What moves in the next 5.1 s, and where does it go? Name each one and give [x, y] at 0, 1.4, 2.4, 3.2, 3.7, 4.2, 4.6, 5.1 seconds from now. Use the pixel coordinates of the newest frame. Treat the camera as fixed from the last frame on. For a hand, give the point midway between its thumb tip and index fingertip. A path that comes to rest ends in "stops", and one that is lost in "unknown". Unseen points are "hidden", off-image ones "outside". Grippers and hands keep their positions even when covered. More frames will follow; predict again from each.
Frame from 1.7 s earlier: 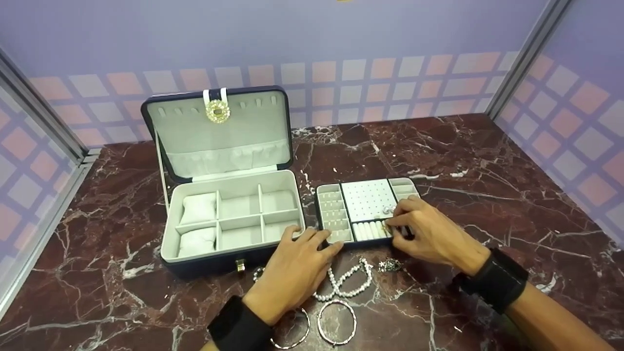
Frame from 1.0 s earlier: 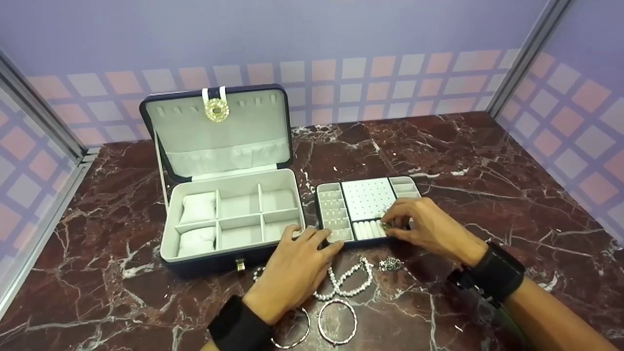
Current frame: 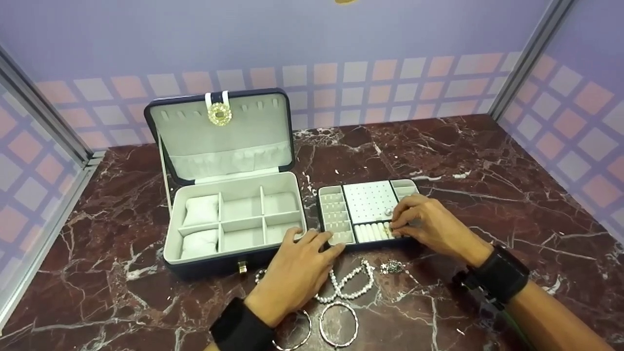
navy jewelry organizer tray: [372, 213] [372, 213] [377, 211] [386, 210] [401, 208] [418, 207] [430, 205] [443, 203]
small gold ring: [389, 229] [389, 229] [469, 218] stops
left hand: [336, 250] [336, 250] [333, 237] [338, 237] [353, 237] [371, 237] [387, 235] [403, 229]
right hand: [390, 228] [389, 227] [416, 202] [427, 201] [441, 200] [458, 199] [469, 197] [480, 196]

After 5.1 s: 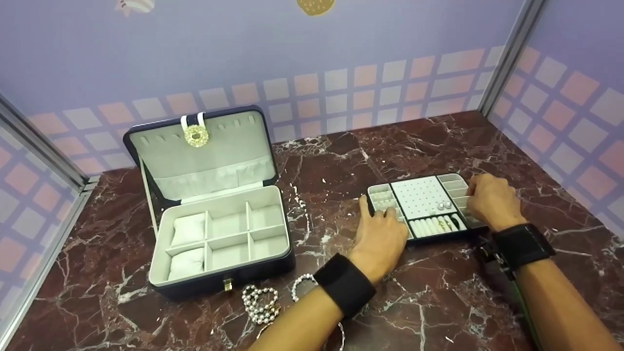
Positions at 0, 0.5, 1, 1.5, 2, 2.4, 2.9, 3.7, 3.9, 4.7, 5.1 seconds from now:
open navy jewelry box: [218, 214] [218, 214] [218, 214] [218, 214] [218, 214] [220, 216] [234, 213] [264, 209] [273, 206] [299, 203] [299, 203]
left hand: [389, 236] [399, 232] [391, 225] [253, 208] [158, 222] [154, 254] [168, 252] [203, 245] [213, 243] [241, 240] [241, 237]
right hand: [468, 196] [476, 195] [474, 189] [386, 198] [282, 242] [282, 252] [297, 248] [330, 244] [340, 239] [367, 237] [359, 241]

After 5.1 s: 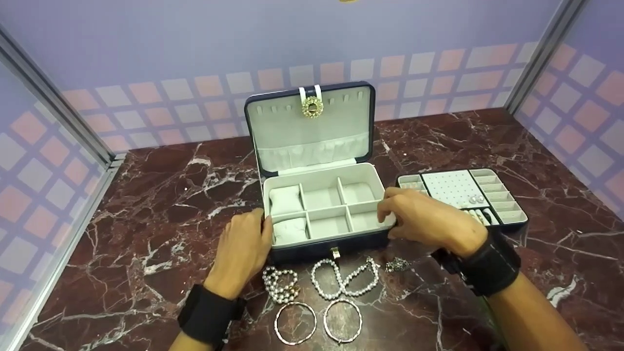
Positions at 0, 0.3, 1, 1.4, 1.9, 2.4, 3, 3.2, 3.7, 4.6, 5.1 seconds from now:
white pearl strand: [344, 279] [344, 279] [348, 283] [346, 280] [344, 279] [335, 246] [338, 233] [335, 232] [345, 207] [356, 190] [356, 191]
right hand: [382, 229] [362, 239] [354, 275] [353, 276] [350, 271] [338, 238] [333, 215] [332, 214] [340, 191] [344, 177] [347, 178]

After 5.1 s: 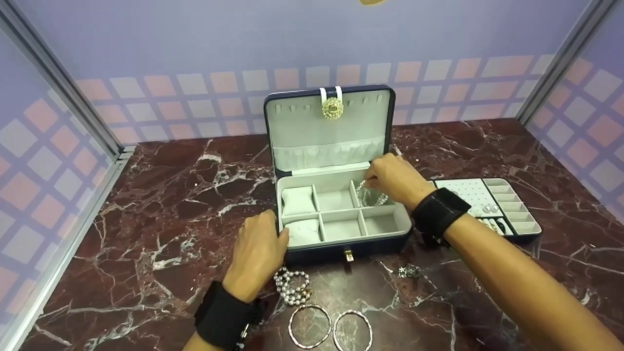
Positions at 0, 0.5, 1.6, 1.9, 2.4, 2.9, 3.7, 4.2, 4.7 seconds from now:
thin silver bangle: [352, 331] [352, 331] [352, 331] [352, 331] [352, 331] [352, 331] [361, 330] [370, 272] [381, 218]
right hand: [361, 181] [367, 183] [370, 193] [376, 194] [399, 241] [357, 312] [361, 307] [374, 261] [390, 206]

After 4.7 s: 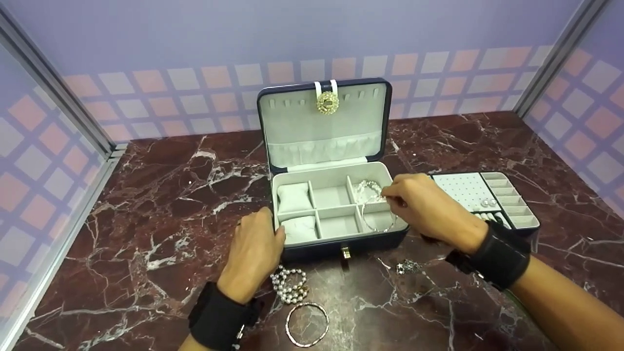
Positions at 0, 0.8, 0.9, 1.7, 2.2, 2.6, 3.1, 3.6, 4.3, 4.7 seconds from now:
thin silver bangle: [307, 325] [307, 325] [307, 325] [307, 325] [307, 325] [307, 327] [315, 316] [329, 253] [339, 223] [341, 227]
right hand: [387, 202] [377, 207] [383, 205] [379, 201] [316, 275] [310, 305] [313, 292] [334, 239] [344, 214] [342, 210]

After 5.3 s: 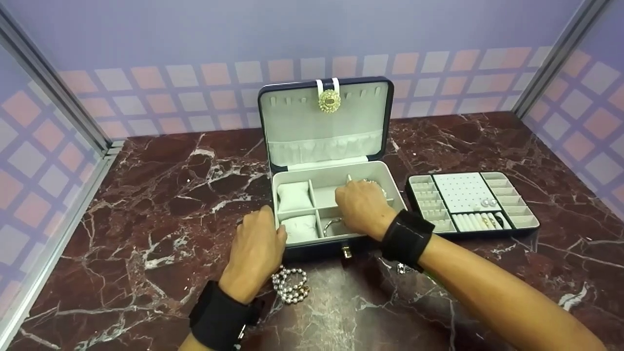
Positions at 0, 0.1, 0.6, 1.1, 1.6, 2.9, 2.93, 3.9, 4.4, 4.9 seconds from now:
gray pearl necklace with gold clasp: [291, 285] [291, 285] [291, 285] [286, 283] [297, 284] [336, 213] [336, 213] [344, 227] [348, 229] [337, 217]
left hand: [276, 223] [275, 223] [277, 224] [277, 225] [276, 226] [307, 203] [308, 202] [325, 252] [342, 251] [328, 214]
right hand: [348, 203] [348, 204] [312, 235] [298, 287] [309, 287] [347, 204] [348, 203] [350, 187] [348, 191] [346, 195]

